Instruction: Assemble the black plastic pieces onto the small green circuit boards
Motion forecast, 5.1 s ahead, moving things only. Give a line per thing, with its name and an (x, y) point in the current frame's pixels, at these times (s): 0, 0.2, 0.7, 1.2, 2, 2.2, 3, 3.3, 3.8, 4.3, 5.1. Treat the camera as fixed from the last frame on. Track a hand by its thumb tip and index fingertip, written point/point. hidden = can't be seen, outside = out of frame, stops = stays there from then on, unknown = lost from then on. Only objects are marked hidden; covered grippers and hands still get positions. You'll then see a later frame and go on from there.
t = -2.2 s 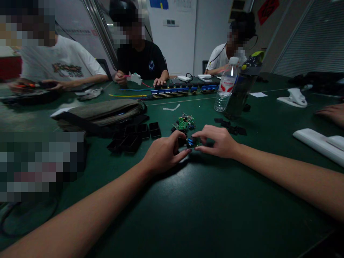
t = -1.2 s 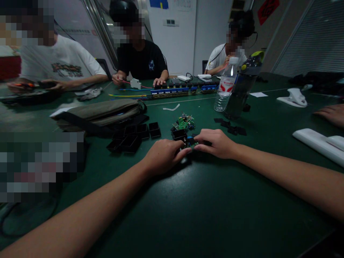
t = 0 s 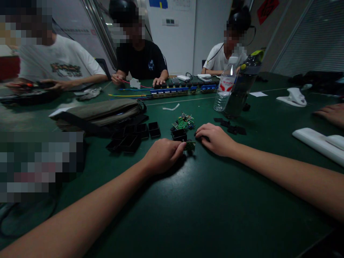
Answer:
flat black plastic cover: (197, 135) (206, 133) hidden hidden hidden hidden (206, 130) stops
left hand: (186, 145)/(179, 157) (186, 144)/(179, 157) (186, 145)/(178, 158) (186, 148)/(180, 155) (188, 151)/(182, 154) (187, 150)/(182, 154) (189, 153)/(181, 156) (188, 153)/(182, 156) (186, 144)/(180, 145) (179, 143)/(175, 134) (176, 143)/(176, 134)
right hand: (201, 139)/(196, 141) (205, 135)/(201, 136) (195, 149)/(195, 145) (196, 145)/(197, 145) (194, 148)/(199, 148) (194, 149)/(200, 149) (191, 153)/(203, 152) (189, 156)/(203, 153) (191, 154)/(203, 153) (194, 151)/(203, 151) (194, 152)/(204, 151)

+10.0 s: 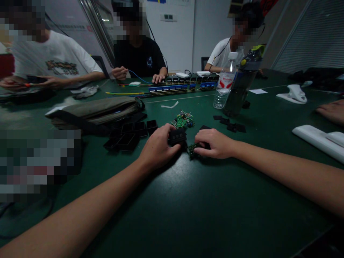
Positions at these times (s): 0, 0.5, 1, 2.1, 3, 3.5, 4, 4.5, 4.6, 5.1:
small green circuit board: (192, 150) (193, 150) (193, 149) (193, 146) (193, 146) (193, 146) (193, 145) (195, 142) (196, 141) (198, 140)
right hand: (193, 152)/(201, 150) (193, 153)/(201, 151) (192, 154)/(202, 151) (193, 149)/(202, 151) (193, 149)/(201, 151) (193, 149)/(202, 150) (193, 148)/(203, 149) (192, 145)/(205, 145) (193, 145)/(204, 143) (196, 144)/(191, 138)

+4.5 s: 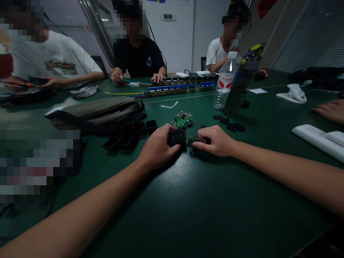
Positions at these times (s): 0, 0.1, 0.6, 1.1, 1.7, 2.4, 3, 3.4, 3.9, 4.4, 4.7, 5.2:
right hand: (192, 145)/(205, 145) (192, 145)/(204, 143) (196, 144)/(191, 138) (197, 144)/(189, 142) (193, 155)/(191, 142) (196, 143)/(190, 142) (197, 142)/(192, 144) (195, 143)/(189, 140) (195, 142)/(191, 141) stops

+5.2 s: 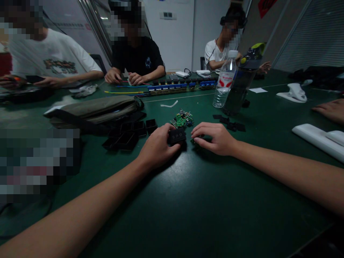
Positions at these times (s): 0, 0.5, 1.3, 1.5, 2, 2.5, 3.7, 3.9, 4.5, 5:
right hand: (196, 140)/(193, 141) (196, 140)/(194, 141) (196, 141)/(196, 142) (196, 141)/(196, 141) (195, 139)/(195, 139) (193, 142)/(192, 139) (194, 145)/(192, 141) (196, 142)/(189, 137) (196, 148)/(188, 142) (197, 145)/(192, 142)

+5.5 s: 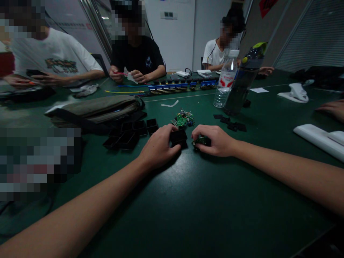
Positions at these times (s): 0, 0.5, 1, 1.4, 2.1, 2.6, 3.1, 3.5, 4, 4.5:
small green circuit board: (200, 141) (199, 144) (197, 143) (193, 140) (193, 139) (190, 142) (189, 144) (189, 145) (191, 143) (193, 143)
right hand: (197, 146)/(194, 142) (196, 148)/(191, 146) (195, 144)/(194, 141) (195, 142)/(192, 141) (200, 139)/(197, 139) (197, 142)/(198, 142) (197, 146)/(194, 143) (197, 151)/(187, 147) (195, 149)/(194, 146) (194, 149)/(188, 140)

